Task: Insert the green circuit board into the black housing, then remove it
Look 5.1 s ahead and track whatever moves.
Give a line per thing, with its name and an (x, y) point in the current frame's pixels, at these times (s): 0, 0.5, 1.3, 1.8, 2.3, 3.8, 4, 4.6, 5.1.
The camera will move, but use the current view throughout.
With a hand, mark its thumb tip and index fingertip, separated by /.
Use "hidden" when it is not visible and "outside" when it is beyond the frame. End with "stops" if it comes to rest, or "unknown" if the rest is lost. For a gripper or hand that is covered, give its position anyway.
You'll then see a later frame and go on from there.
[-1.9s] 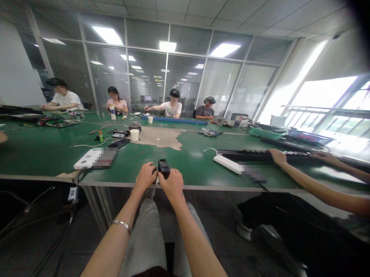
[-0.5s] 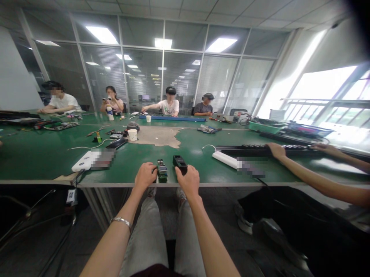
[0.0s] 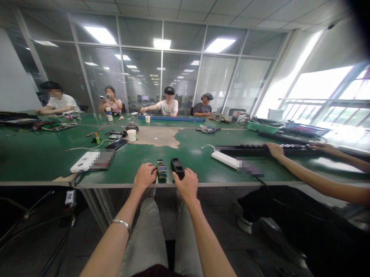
black plastic housing: (177, 168) (178, 168) (163, 161) (161, 165) (161, 168) (169, 157) (176, 159) (177, 168) (177, 168)
right hand: (176, 173)/(182, 173) (176, 173)/(182, 173) (161, 164)/(167, 164) (158, 169)/(165, 169) (158, 173)/(166, 172) (167, 161)/(174, 161) (173, 163)/(180, 162) (176, 171)/(182, 171) (175, 173)/(183, 172)

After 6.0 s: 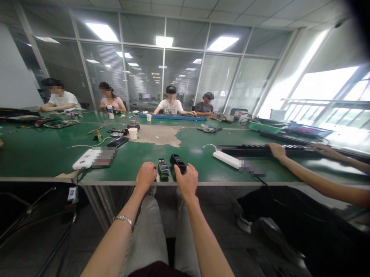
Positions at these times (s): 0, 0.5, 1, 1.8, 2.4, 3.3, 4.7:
black plastic housing: (178, 164) (166, 159) (163, 164) (163, 167) (163, 166) (179, 164) (180, 166)
right hand: (177, 166)/(182, 169) (164, 163)/(170, 164) (161, 168)/(168, 168) (160, 173)/(169, 170) (161, 170)/(167, 169) (178, 167)/(184, 168) (179, 168)/(185, 168)

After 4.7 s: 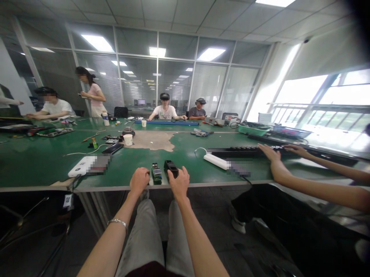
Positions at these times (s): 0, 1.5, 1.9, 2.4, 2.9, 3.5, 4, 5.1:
black plastic housing: (171, 169) (156, 171) (156, 171) (156, 169) (163, 159) (173, 168) (174, 170) (158, 164)
right hand: (170, 171)/(176, 171) (154, 177)/(162, 174) (154, 176)/(162, 175) (154, 173)/(160, 172) (162, 163)/(168, 163) (171, 171)/(178, 172) (171, 174)/(180, 173) (157, 166)/(164, 167)

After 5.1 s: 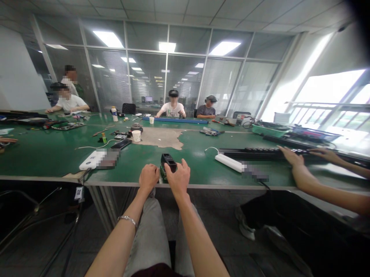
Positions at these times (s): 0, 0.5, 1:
right hand: (168, 164)/(174, 166) (164, 169)/(172, 169) (164, 174)/(173, 172)

